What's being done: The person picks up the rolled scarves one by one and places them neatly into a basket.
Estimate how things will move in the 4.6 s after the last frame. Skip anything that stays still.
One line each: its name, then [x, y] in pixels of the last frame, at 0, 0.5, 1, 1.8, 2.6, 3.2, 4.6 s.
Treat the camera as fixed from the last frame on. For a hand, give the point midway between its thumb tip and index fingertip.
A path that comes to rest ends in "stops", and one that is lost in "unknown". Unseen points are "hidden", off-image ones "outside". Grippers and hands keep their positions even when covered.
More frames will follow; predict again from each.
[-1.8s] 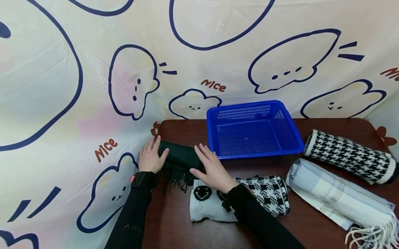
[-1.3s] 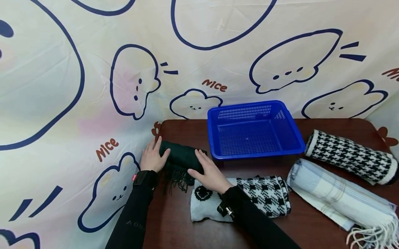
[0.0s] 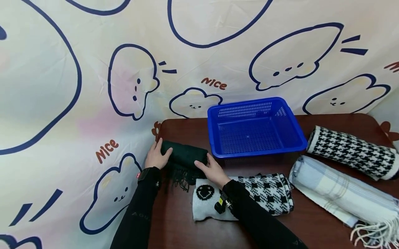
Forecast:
dark green fringed rolled scarf: [184, 156] [184, 156] [184, 156] [184, 156] [184, 157] [182, 157] [186, 145]
right hand: [208, 157] [209, 157] [210, 156] [210, 155] [208, 155] [208, 156] [217, 145]

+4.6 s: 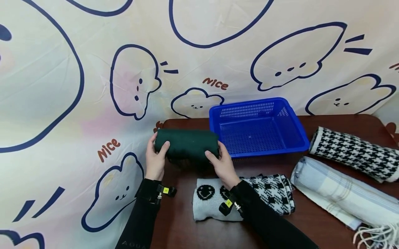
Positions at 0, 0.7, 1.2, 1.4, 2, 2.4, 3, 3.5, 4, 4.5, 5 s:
dark green fringed rolled scarf: [187, 145] [212, 138] [226, 137] [232, 135] [242, 133] [245, 131] [247, 128] stops
left hand: [169, 136] [194, 131] [208, 128] [213, 126] [224, 126] [227, 125] [230, 122] [233, 123] [236, 124] [237, 123] [234, 122]
right hand: [217, 145] [245, 138] [258, 134] [263, 133] [273, 129] [275, 125] [276, 120] [275, 120] [274, 119] [273, 118] [271, 117]

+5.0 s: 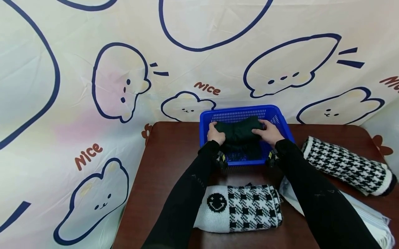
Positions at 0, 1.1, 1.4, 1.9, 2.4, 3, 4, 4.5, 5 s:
left hand: [225, 128] [228, 125] [228, 125] [230, 123] [230, 120] [225, 119] [212, 133] [203, 146] [193, 159]
right hand: [262, 124] [263, 121] [264, 121] [268, 122] [264, 118] [261, 117] [263, 131] [267, 146] [272, 156]

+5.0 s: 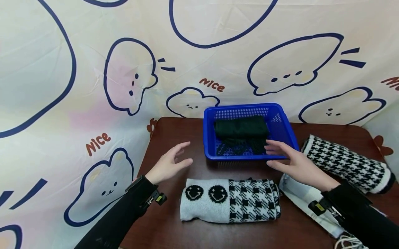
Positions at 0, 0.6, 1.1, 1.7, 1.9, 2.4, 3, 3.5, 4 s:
left hand: [197, 151] [192, 164] [191, 175] [190, 181] [190, 183] [193, 187] [193, 190] stops
right hand: [273, 151] [276, 164] [277, 173] [281, 182] [283, 186] [284, 192] [283, 193] [280, 191] [278, 192]

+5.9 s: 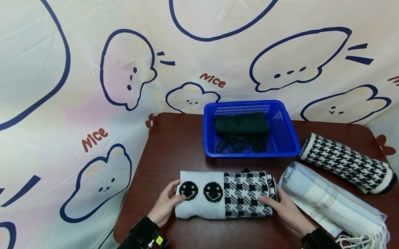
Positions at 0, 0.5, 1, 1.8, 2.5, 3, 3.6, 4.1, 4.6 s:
black-and-white checked rolled scarf with smiley faces: [225, 196] [224, 189] [226, 179] [233, 159] [241, 151] [248, 147] [250, 140] [250, 136] [250, 135]
left hand: [190, 187] [187, 182] [187, 172] [193, 152] [202, 143] [210, 137] [215, 129] [217, 125] [221, 124]
right hand: [270, 186] [271, 180] [276, 169] [284, 150] [291, 143] [296, 140] [295, 132] [291, 126] [291, 124]

